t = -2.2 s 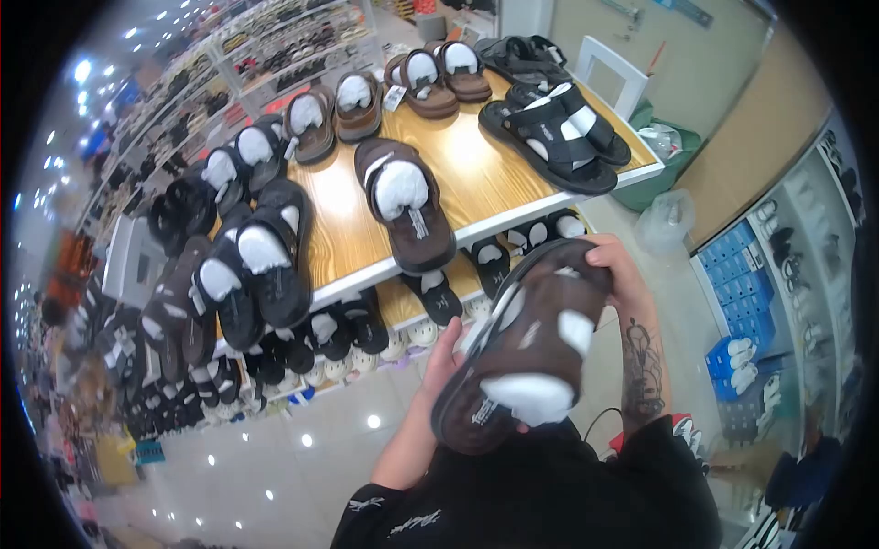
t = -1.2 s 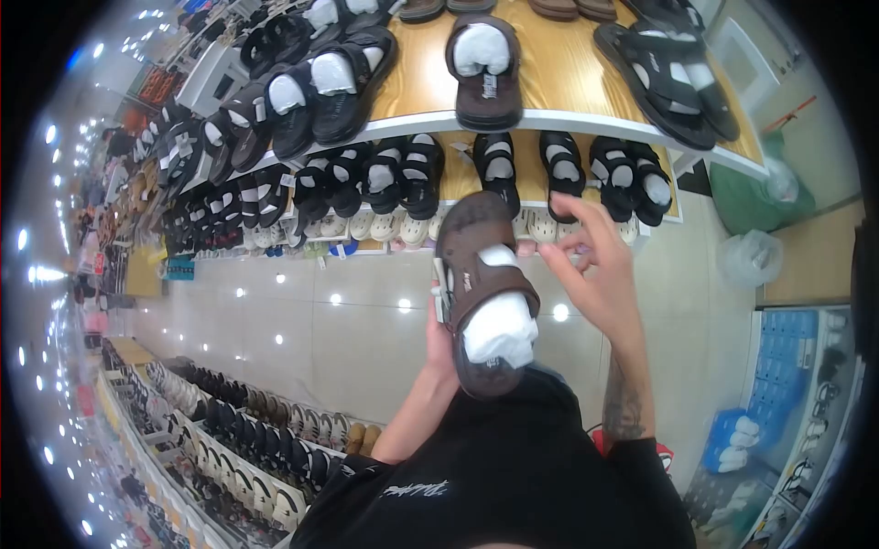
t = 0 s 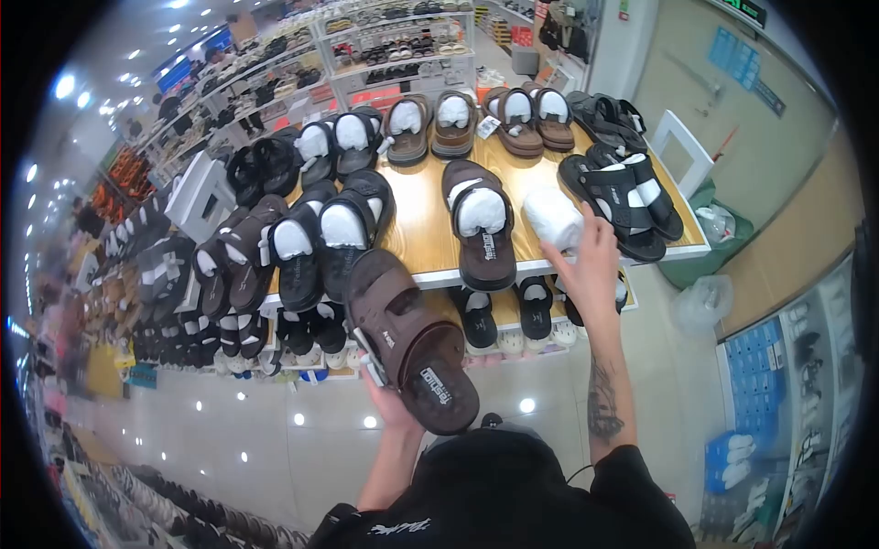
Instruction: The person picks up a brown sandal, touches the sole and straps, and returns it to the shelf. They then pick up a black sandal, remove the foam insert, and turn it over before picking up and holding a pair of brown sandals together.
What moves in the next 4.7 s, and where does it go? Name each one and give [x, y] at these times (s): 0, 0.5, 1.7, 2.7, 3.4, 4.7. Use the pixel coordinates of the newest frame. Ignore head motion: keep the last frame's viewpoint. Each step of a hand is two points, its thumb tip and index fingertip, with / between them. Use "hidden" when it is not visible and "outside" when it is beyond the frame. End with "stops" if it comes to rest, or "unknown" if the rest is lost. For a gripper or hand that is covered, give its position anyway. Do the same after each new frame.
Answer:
brown leather sandal: [409, 340] [443, 330] [495, 358] [505, 380] [436, 367] [401, 385]
left hand: [361, 357]/[399, 326] [394, 342]/[452, 309] [438, 387]/[439, 363] [433, 386]/[437, 360] [352, 395]/[397, 361] [338, 410]/[402, 346]
right hand: [556, 246]/[586, 210] [531, 390]/[533, 385] [560, 310]/[564, 279] [569, 368]/[574, 327] [505, 391]/[496, 368] [429, 435]/[406, 409]

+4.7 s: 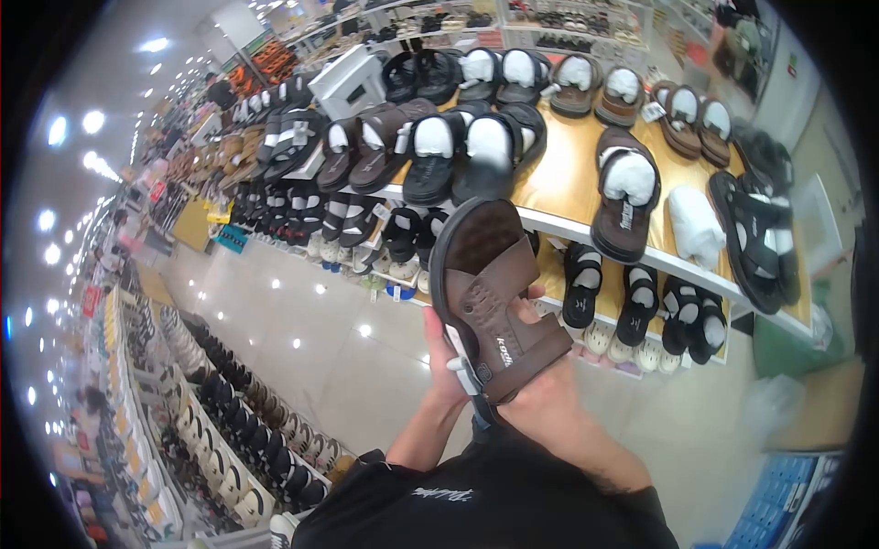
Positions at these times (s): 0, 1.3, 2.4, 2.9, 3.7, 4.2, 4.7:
brown leather sandal: [494, 305] [527, 285] [543, 274] [572, 272] [609, 310] [605, 335] [592, 358]
left hand: [418, 301]/[512, 269] [472, 259]/[546, 252] [503, 281]/[563, 281] [511, 280]/[600, 281] [516, 304]/[605, 299] [554, 299]/[631, 295] [541, 316]/[621, 303]
right hand: [495, 371]/[488, 331] [525, 416]/[539, 362] [552, 400]/[562, 376] [545, 396]/[571, 355] [551, 387]/[594, 341] [542, 411]/[588, 348] [524, 431]/[566, 358]

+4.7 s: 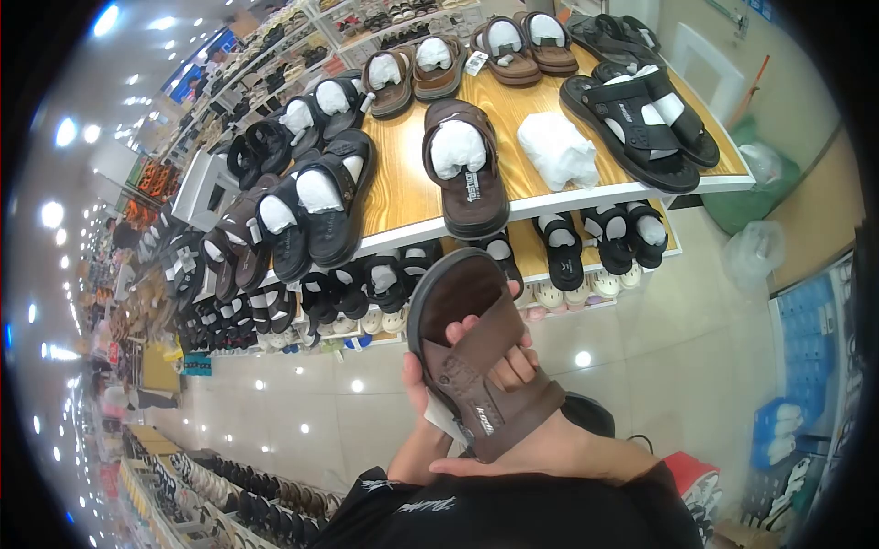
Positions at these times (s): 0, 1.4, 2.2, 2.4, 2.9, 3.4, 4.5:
brown leather sandal: [478, 357] [418, 322] [523, 360] [535, 368] [530, 351] [514, 356] [364, 318]
left hand: [396, 348]/[492, 282] [335, 316]/[389, 248] [456, 374]/[459, 353] [476, 374]/[477, 353] [464, 361]/[462, 328] [459, 355]/[459, 327] [271, 351]/[264, 277]
right hand: [444, 453]/[452, 368] [478, 388]/[479, 349] [582, 342]/[597, 301] [584, 359]/[596, 317] [591, 341]/[603, 304] [574, 348]/[587, 312] [478, 374]/[462, 299]

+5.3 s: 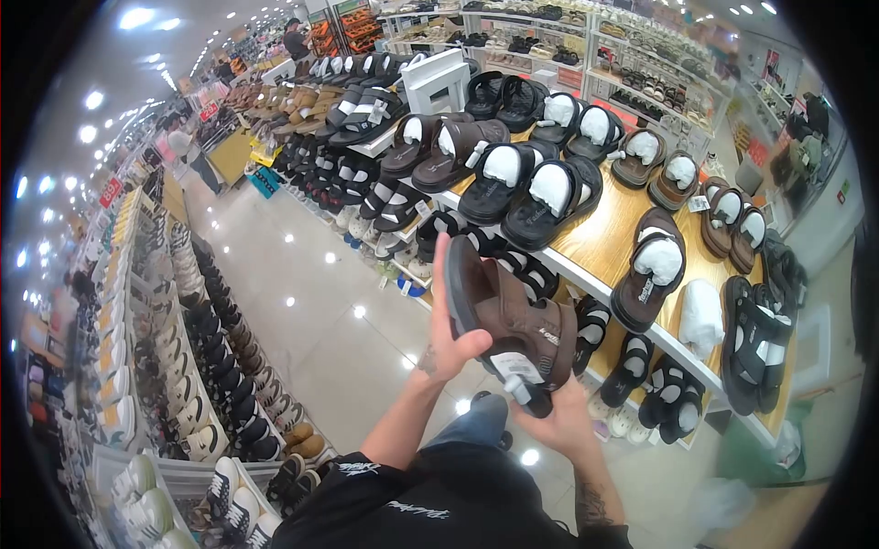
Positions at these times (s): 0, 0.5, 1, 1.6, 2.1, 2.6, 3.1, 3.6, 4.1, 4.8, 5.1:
brown leather sandal: [508, 325] [510, 288] [545, 265] [555, 272] [516, 273] [517, 263] [497, 244] [499, 247] [504, 257] [521, 280] [547, 266]
white foam insert: [700, 317] [700, 317] [700, 317] [700, 317] [700, 317] [703, 307] [534, 303] [503, 272] [514, 260] [530, 292] [566, 268]
left hand: [486, 328]/[447, 237] [464, 271]/[457, 201] [457, 243]/[480, 226] [545, 293]/[522, 249] [471, 273]/[502, 264] [481, 233]/[537, 228] [440, 237]/[494, 224] [433, 243]/[494, 232] [441, 239]/[509, 240] [465, 266]/[519, 273] [505, 239]/[563, 252]
right hand: [517, 406]/[524, 362] [490, 379]/[524, 325] [529, 351]/[490, 307] [545, 348]/[514, 312] [522, 367]/[570, 321] [689, 327]/[716, 305] [536, 355]/[541, 296] [482, 312]/[513, 253] [507, 303]/[511, 271] [508, 316]/[541, 263] [534, 356]/[544, 341]

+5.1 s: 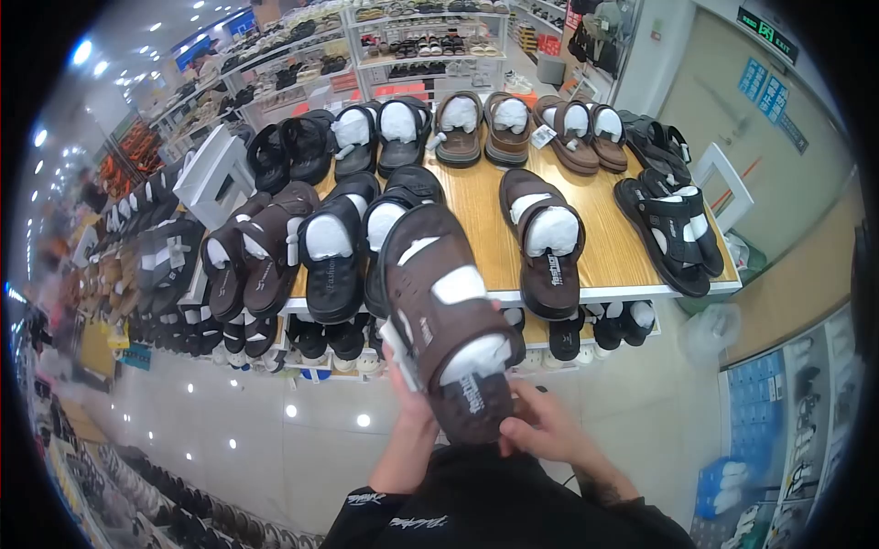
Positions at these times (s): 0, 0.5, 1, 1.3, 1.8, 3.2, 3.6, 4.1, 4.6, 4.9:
brown leather sandal: [442, 323] [480, 244] [495, 240] [492, 228] stops
white foam insert: [464, 316] [501, 230] [499, 213] stops
brown leather sandal: [544, 243] [544, 243] [544, 243] [544, 243] [553, 234] [583, 228] stops
black leather sandal: [661, 236] [661, 236] [661, 236] [661, 236] [661, 236] [668, 246] [669, 247] [676, 266] [685, 250] [659, 209]
black leather sandal: [698, 225] [698, 225] [698, 225] [698, 225] [698, 225] [708, 223] [723, 235] [737, 239] stops
white foam insert: [659, 236] [659, 236] [659, 236] [659, 236] [659, 236] [674, 230] [681, 233] [692, 252] [697, 254] [674, 203]
left hand: [381, 329]/[447, 294] [462, 317]/[460, 275] [488, 313]/[455, 268] [476, 310]/[461, 279] [486, 315]/[476, 285] [677, 227]/[672, 197] [679, 233]/[678, 200] [680, 256]/[685, 230] [668, 194]/[680, 224] [665, 163]/[690, 188]
right hand: [498, 425]/[492, 397] [510, 306]/[487, 322] [515, 290]/[505, 307] [518, 307]/[500, 311] [550, 277]/[592, 232] [714, 263]/[725, 255] [719, 276]/[733, 273] [715, 295]/[702, 292] [727, 190]/[712, 193] [704, 143]/[691, 144]

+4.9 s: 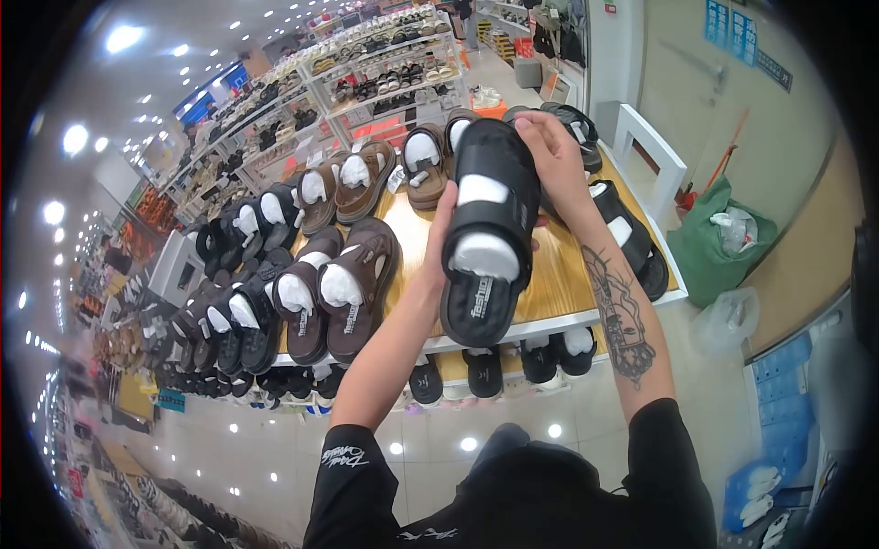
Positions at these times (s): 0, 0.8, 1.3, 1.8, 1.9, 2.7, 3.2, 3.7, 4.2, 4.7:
black leather sandal: [489, 231] [422, 205] [414, 211] [428, 216] [428, 213] [473, 173] [478, 200] [481, 206] [473, 209] [468, 215]
white foam insert: [485, 222] [446, 197] [498, 228] [511, 226] stops
left hand: [447, 179]/[524, 189] [399, 195]/[437, 175] [366, 193]/[411, 168] [375, 191]/[420, 165] [367, 191]/[412, 164] [325, 203]/[374, 184] [369, 227]/[387, 218] [362, 215]/[390, 222] [366, 189]/[385, 197] [371, 182]/[385, 197]
right hand: [524, 118]/[511, 127] [473, 229]/[480, 169] [546, 252]/[553, 211] [535, 246]/[546, 201] [505, 261]/[515, 192] [592, 177]/[565, 158] [590, 176]/[568, 171] [587, 175]/[571, 180] [596, 145]/[569, 163] [559, 151]/[552, 162]

